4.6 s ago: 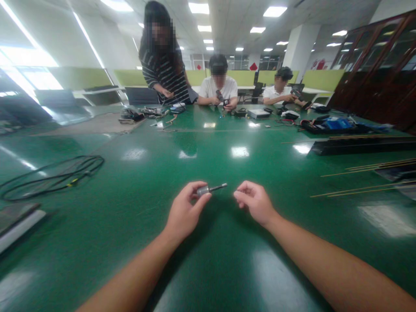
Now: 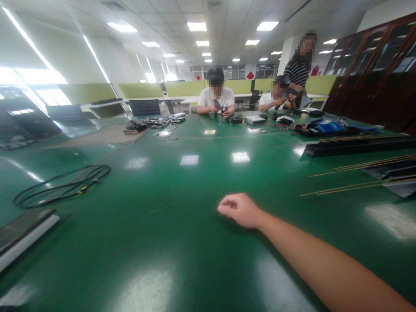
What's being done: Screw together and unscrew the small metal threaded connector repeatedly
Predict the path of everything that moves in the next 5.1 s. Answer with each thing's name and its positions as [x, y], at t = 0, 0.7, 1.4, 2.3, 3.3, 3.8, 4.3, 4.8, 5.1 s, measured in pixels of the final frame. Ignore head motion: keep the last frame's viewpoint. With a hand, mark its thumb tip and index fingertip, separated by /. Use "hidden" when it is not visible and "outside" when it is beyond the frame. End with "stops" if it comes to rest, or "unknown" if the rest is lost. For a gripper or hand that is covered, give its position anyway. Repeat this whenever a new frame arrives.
metal connector with threaded shaft: hidden [126, 210] [213, 202] [217, 202] stops
right hand: [219, 210]/[219, 211] [221, 209]/[219, 207] [230, 209]/[221, 198] [228, 209]/[221, 199] [226, 208]/[222, 207] stops

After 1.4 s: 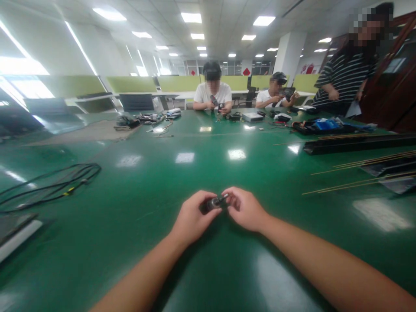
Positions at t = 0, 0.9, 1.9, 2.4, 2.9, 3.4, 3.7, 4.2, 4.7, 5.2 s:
right hand: [232, 209]/[222, 199] [230, 210]/[223, 200] [228, 209]/[224, 208] [228, 209]/[225, 207] [227, 210]/[227, 208] [227, 209]/[227, 208] [226, 209]/[227, 208] [225, 208]/[226, 206] [226, 206]/[227, 204] [227, 204]/[228, 202]

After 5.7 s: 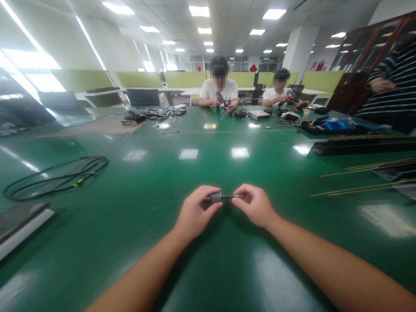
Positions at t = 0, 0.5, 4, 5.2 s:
left hand: [221, 203]/[221, 192] [220, 202]/[220, 191] [217, 223]/[225, 204] unknown
right hand: [234, 199]/[235, 198] [235, 197]/[236, 197] [225, 205]/[225, 208] [223, 203]/[226, 213]

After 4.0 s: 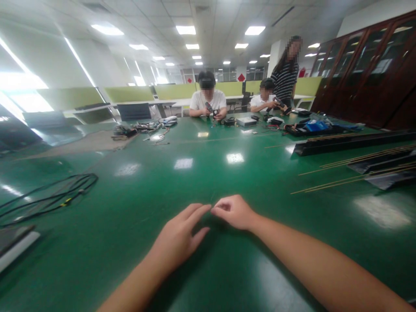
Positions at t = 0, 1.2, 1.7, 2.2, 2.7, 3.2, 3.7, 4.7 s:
metal connector with threaded shaft: hidden hidden hidden [139, 226] [201, 211] [207, 213] stops
right hand: [211, 211]/[213, 215] [210, 210]/[214, 220] [212, 206]/[214, 218] [232, 202]/[236, 210] [227, 206]/[226, 203] [221, 213]/[216, 202] [214, 220]/[212, 207] [213, 218]/[209, 214]

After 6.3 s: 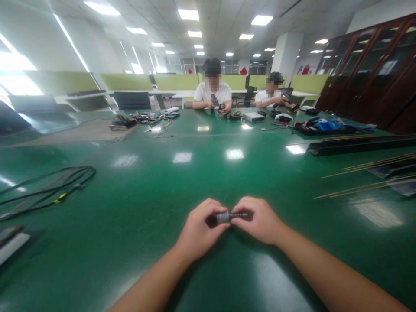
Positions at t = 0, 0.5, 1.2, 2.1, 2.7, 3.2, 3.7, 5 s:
metal connector with threaded shaft: [224, 218] [224, 217] [223, 215] [222, 214] [221, 212] [220, 211] [219, 210] [214, 205]
small metal nut: [233, 216] [233, 215] [233, 214] [234, 212] [236, 210] [237, 209] [238, 208] [242, 207]
left hand: [228, 222]/[228, 214] [228, 221]/[228, 213] [227, 220]/[226, 212] [225, 218]/[224, 210] [224, 217]/[224, 209] [223, 217]/[223, 207] [223, 217]/[223, 207] [220, 209]/[216, 201]
right hand: [234, 220]/[233, 218] [235, 219]/[233, 216] [234, 218]/[233, 215] [237, 216]/[235, 214] [238, 214]/[236, 212] [239, 214]/[238, 211] [240, 213]/[239, 211] [243, 211]/[243, 210]

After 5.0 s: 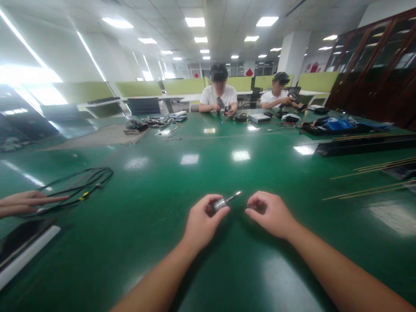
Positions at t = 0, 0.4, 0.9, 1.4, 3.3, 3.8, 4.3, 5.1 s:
metal connector with threaded shaft: [221, 204] [199, 195] [140, 240] outside outside [35, 303] [78, 260] [221, 226]
left hand: [226, 208]/[223, 200] [207, 197]/[205, 192] unknown
right hand: [249, 210]/[249, 209] [248, 209]/[248, 210] [246, 212]/[245, 211] [240, 220]/[240, 218] [242, 225]/[241, 224] [243, 226]/[241, 224] [243, 226]/[242, 224] [240, 232]/[234, 214]

